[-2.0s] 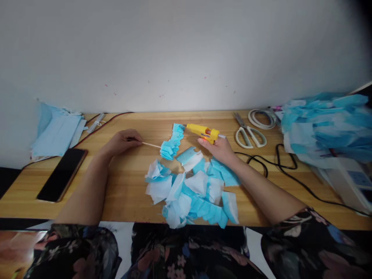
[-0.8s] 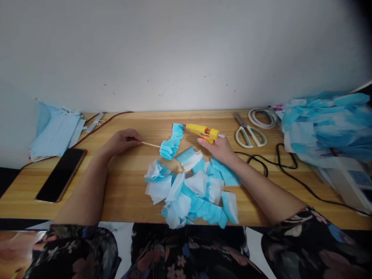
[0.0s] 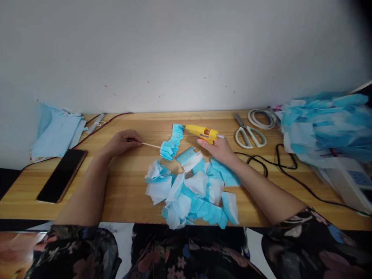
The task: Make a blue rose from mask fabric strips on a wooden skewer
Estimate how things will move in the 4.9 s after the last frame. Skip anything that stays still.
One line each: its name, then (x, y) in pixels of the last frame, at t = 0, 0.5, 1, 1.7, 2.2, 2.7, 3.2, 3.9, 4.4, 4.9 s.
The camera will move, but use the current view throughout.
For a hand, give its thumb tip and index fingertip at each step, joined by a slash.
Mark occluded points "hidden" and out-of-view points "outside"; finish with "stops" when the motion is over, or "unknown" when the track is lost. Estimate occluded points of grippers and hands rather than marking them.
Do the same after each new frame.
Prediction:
yellow hot glue gun: (204, 133) (204, 134) (203, 134) (203, 134) (203, 134) (203, 134) (204, 133) (203, 133) (205, 130) (206, 126)
right hand: (197, 140)/(196, 140) (196, 141)/(195, 140) (196, 141)/(195, 139) (196, 141)/(195, 139) (196, 141)/(195, 139) (196, 141)/(195, 139) (197, 139)/(196, 139) (196, 139)/(195, 137) (196, 136)/(197, 135) (197, 132)/(197, 138)

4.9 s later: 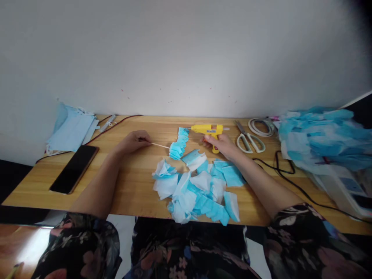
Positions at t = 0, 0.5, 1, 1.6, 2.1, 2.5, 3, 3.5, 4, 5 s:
yellow hot glue gun: (210, 130) (211, 132) (210, 137) (210, 136) (210, 135) (211, 135) (211, 135) (211, 136) (207, 138) (203, 136)
right hand: (203, 135)/(201, 141) (204, 139)/(203, 144) (204, 144)/(202, 148) (204, 143)/(202, 145) (204, 143)/(201, 144) (204, 143)/(202, 144) (203, 142)/(203, 145) (204, 143)/(202, 144) (200, 144)/(200, 146) (196, 142)/(199, 147)

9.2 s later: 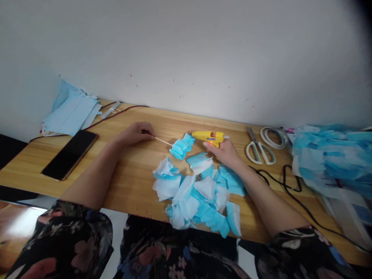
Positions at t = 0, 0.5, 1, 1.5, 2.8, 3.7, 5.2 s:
yellow hot glue gun: (212, 137) (212, 137) (209, 137) (214, 138) (216, 141) (224, 138) hidden
right hand: (204, 143)/(204, 146) (205, 143)/(204, 143) (202, 143)/(203, 143) (206, 145)/(205, 142) (208, 148)/(210, 150) (217, 143)/(220, 139) unknown

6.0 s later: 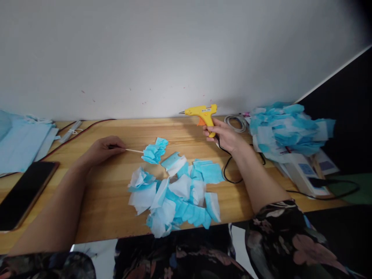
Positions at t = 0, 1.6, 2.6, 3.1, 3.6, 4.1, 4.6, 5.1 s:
yellow hot glue gun: (205, 115) hidden (201, 129) stops

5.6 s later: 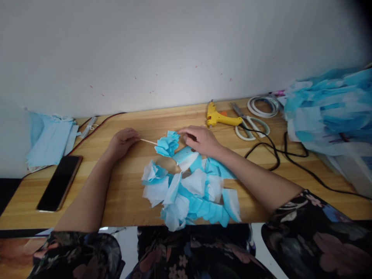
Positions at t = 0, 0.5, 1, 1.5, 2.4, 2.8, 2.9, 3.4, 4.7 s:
right hand: (184, 137)/(177, 135) (186, 135)/(178, 130) (180, 142)/(185, 151) (185, 129)/(183, 135) (185, 132)/(180, 135) stops

